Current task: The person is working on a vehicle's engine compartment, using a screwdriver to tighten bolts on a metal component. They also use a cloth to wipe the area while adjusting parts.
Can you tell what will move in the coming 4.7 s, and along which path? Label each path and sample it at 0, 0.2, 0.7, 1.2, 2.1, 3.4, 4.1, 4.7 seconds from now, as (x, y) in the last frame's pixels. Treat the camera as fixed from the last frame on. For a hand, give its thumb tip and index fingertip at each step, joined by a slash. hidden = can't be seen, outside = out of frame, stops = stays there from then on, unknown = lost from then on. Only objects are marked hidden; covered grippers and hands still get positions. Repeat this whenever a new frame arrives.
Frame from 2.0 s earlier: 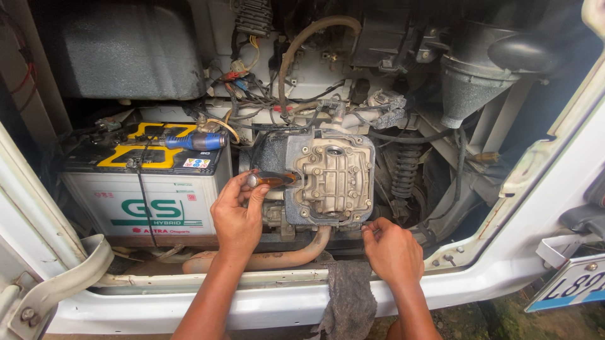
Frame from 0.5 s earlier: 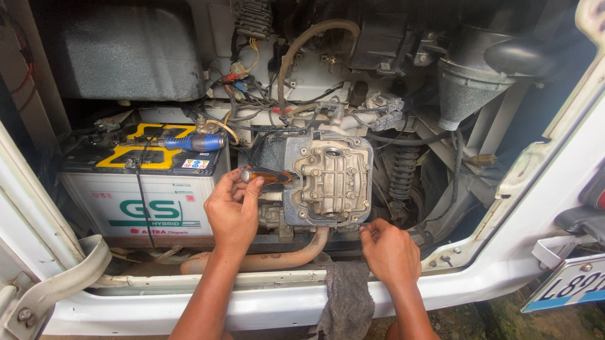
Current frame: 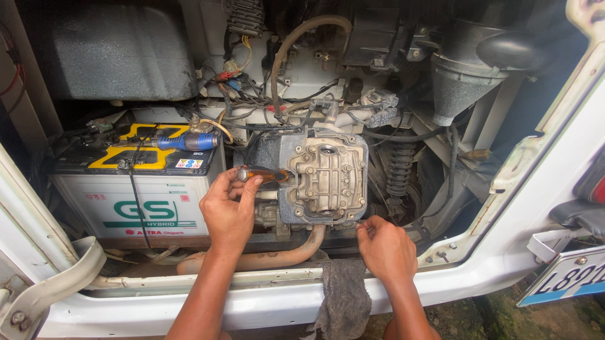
orange-handled screwdriver: (262, 175) (262, 175) (260, 175) (260, 176) hidden (179, 157) stops
grey cloth rag: (343, 298) (343, 298) (343, 298) (343, 298) (343, 298) (359, 272) (326, 284) (319, 251)
left hand: (259, 177)/(245, 170) (256, 178)/(245, 171) (255, 177)/(244, 172) (255, 179)/(245, 172) (246, 173)/(244, 151) (311, 226)/(331, 243) (306, 211)/(303, 233) (295, 213)/(313, 231)
right hand: (359, 227)/(365, 230) (359, 226)/(365, 230) (359, 227)/(364, 230) (360, 227)/(364, 231) (358, 227)/(365, 223) (390, 232)/(376, 231) (318, 265)/(324, 241) (356, 168)/(352, 175)

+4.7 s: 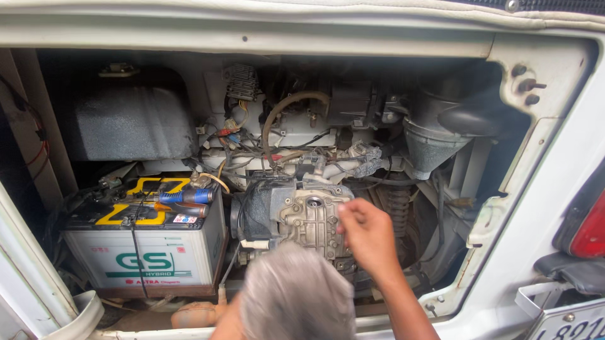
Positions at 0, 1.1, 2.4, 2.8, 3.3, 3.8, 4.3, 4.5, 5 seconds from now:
grey cloth rag: (297, 295) (321, 254) (294, 255) (290, 249) (245, 245) (295, 247) (297, 252) (300, 253) (287, 249)
left hand: (284, 254)/(301, 272) (325, 195)/(318, 192) (314, 195)/(312, 179) (285, 184)/(282, 185) (193, 213)/(216, 197) (306, 194)/(306, 185) (310, 207)/(314, 195) (318, 207)/(317, 195) (299, 198)/(302, 195)
right hand: (339, 211)/(337, 218) (360, 222)/(357, 227) (354, 227)/(352, 232) (355, 229)/(354, 233) (354, 229)/(351, 234) (354, 230)/(352, 235) (361, 231)/(359, 236) (358, 231)/(355, 235) (336, 230)/(335, 235)

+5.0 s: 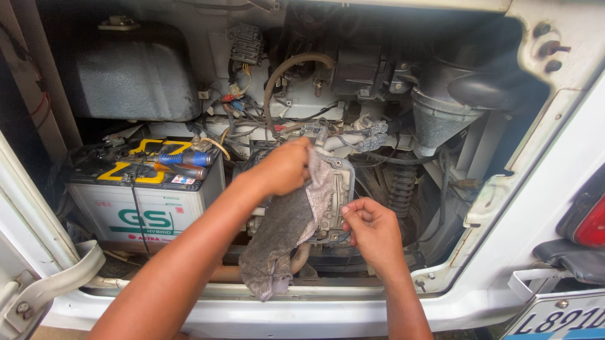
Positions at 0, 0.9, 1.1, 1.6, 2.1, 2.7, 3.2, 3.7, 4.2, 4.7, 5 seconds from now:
grey cloth rag: (286, 225) (296, 225) (298, 229) (271, 211) (247, 235) (255, 270) (324, 261) (325, 272) (277, 281) (320, 258) (319, 251)
left hand: (306, 174)/(310, 171) (312, 179)/(312, 175) (327, 179)/(324, 175) (260, 185)/(258, 172) (235, 232)/(252, 214) (268, 257)/(275, 250) (332, 252)/(328, 245) (326, 265)/(324, 255) (286, 264)/(282, 258) (306, 244)/(303, 245) (303, 229)/(304, 223)
right hand: (342, 210)/(340, 215) (361, 211)/(359, 216) (358, 210)/(356, 215) (279, 259)/(284, 219) (247, 270)/(255, 272) (263, 287)/(286, 293) (359, 249)/(365, 256) (359, 258)/(367, 263) (350, 245)/(355, 254) (351, 249)/(359, 258) (358, 247)/(363, 254)

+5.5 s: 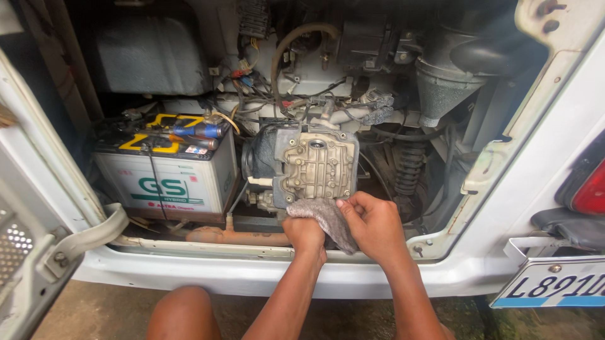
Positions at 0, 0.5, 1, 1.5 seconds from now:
left hand: (314, 210)/(315, 202) (314, 202)/(320, 190) (306, 194)/(318, 187) (301, 202)/(308, 199)
right hand: (340, 203)/(346, 211) (350, 213)/(357, 219) (352, 214)/(358, 220) (340, 211)/(343, 208)

